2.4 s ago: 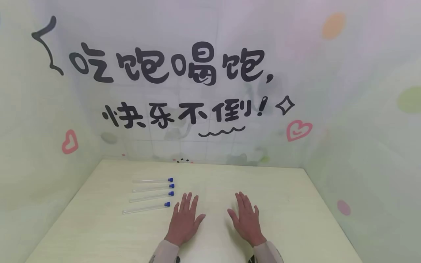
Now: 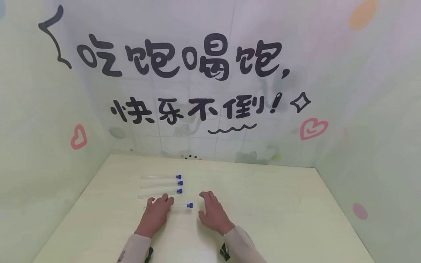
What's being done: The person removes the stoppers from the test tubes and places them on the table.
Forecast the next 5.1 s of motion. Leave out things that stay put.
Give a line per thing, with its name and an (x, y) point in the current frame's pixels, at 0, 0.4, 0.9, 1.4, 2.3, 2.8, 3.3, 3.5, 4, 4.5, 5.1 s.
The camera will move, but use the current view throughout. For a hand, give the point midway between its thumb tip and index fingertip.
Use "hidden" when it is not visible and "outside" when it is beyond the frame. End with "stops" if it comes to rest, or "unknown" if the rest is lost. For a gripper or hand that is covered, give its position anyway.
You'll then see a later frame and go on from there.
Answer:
clear test tube: (167, 207) (176, 208) (180, 209) (189, 215) (195, 215) (194, 215) (194, 214) (195, 214) (197, 218) (201, 218) (201, 216)
blue stopper: (190, 205) (199, 207) (205, 210) (213, 213) (218, 214) (219, 216) (220, 215) (221, 216) (223, 218) (225, 221) (227, 218)
left hand: (166, 207) (174, 206) (178, 209) (187, 215) (192, 216) (194, 216) (195, 216) (196, 218) (196, 218) (202, 218) (202, 216)
right hand: (195, 202) (195, 205) (196, 211) (205, 214) (211, 214) (211, 217) (213, 216) (214, 217) (215, 220) (217, 222) (219, 218)

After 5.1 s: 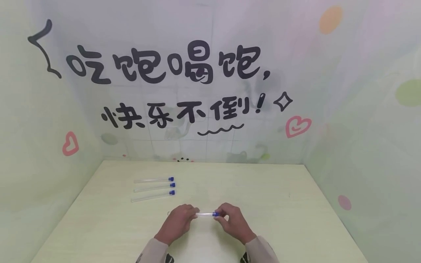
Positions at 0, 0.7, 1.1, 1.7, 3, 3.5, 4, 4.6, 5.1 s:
clear test tube: (191, 214) (189, 215) (192, 214) (178, 216) (162, 220) stops
blue stopper: (216, 214) (214, 215) (217, 214) (236, 217) (260, 218) stops
left hand: (192, 214) (190, 216) (192, 214) (179, 217) (163, 221) (164, 221) (165, 221) (160, 201) (157, 192)
right hand: (208, 215) (209, 216) (211, 215) (229, 218) (253, 220) (252, 220) (251, 219) (233, 200) (223, 193)

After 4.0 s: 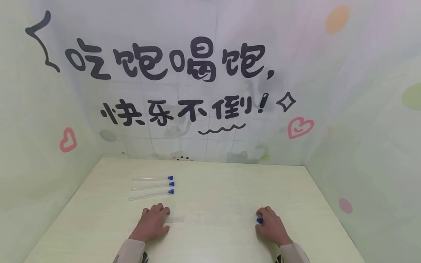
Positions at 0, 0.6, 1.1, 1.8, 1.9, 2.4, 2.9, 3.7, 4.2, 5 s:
clear test tube: (149, 195) (149, 195) (149, 195) (149, 195) (149, 195) (152, 197) (163, 195) (182, 197) (187, 203) (188, 208)
blue stopper: (171, 191) (171, 191) (171, 191) (171, 191) (171, 191) (173, 194) (185, 193) (204, 197) (210, 202) (210, 206)
left hand: (163, 220) (159, 200) (156, 191) (147, 191) (146, 193) (148, 198) (158, 195) (174, 199) (182, 204) (184, 210)
right hand: (251, 220) (233, 201) (223, 193) (211, 192) (209, 192) (202, 194) (200, 194) (198, 198) (202, 204) (204, 208)

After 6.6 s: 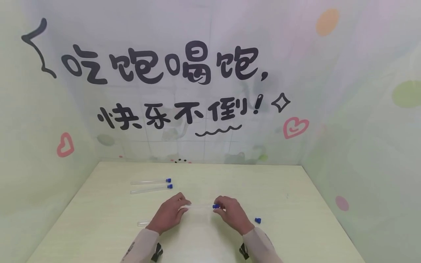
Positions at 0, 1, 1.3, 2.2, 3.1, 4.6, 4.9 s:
clear test tube: (189, 207) (161, 204) (157, 205) stops
blue stopper: (216, 206) (253, 198) (256, 203) (256, 208) hidden (256, 208) (256, 208)
left hand: (183, 206) (157, 204) (153, 206) (153, 208) (153, 206) (151, 188) (151, 187)
right hand: (208, 208) (244, 199) (247, 204) (249, 209) (240, 203) (203, 196) (200, 193)

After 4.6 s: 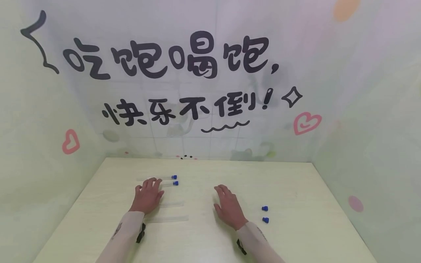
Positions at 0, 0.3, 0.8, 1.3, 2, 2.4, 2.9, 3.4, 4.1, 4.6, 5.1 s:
clear test tube: (156, 186) (156, 186) (156, 186) (155, 188) (167, 186) (174, 187) (185, 192) (190, 193) (189, 198) (193, 198) (194, 201)
blue stopper: (176, 183) (176, 183) (176, 183) (176, 186) (188, 184) (196, 185) (207, 192) (212, 191) (212, 198) (216, 197) (218, 201)
left hand: (156, 186) (156, 184) (154, 186) (152, 186) (165, 186) (172, 188) (182, 193) (187, 196) (189, 202) (194, 202) (193, 204)
right hand: (209, 195) (206, 192) (202, 187) (199, 187) (198, 186) (196, 187) (199, 190) (203, 193) (204, 201) (209, 200) (209, 204)

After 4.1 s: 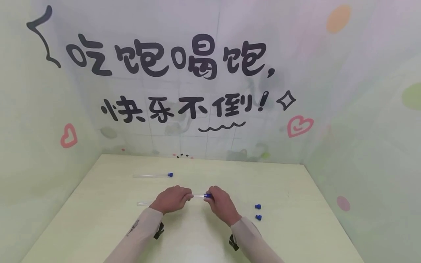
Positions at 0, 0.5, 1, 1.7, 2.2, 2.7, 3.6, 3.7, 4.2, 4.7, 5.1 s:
clear test tube: (186, 195) (190, 195) (191, 197) (192, 196) (190, 198) (189, 193) (160, 187) (159, 188) (156, 191) stops
blue stopper: (208, 195) (213, 194) (214, 198) (214, 196) (212, 199) (219, 192) (255, 188) (255, 191) (257, 195) stops
left hand: (185, 198) (190, 199) (190, 201) (192, 199) (191, 200) (188, 194) (158, 188) (156, 189) (153, 192) (154, 187) (154, 185)
right hand: (200, 197) (205, 197) (205, 201) (206, 198) (206, 198) (212, 193) (247, 190) (247, 192) (249, 198) (246, 193) (242, 193)

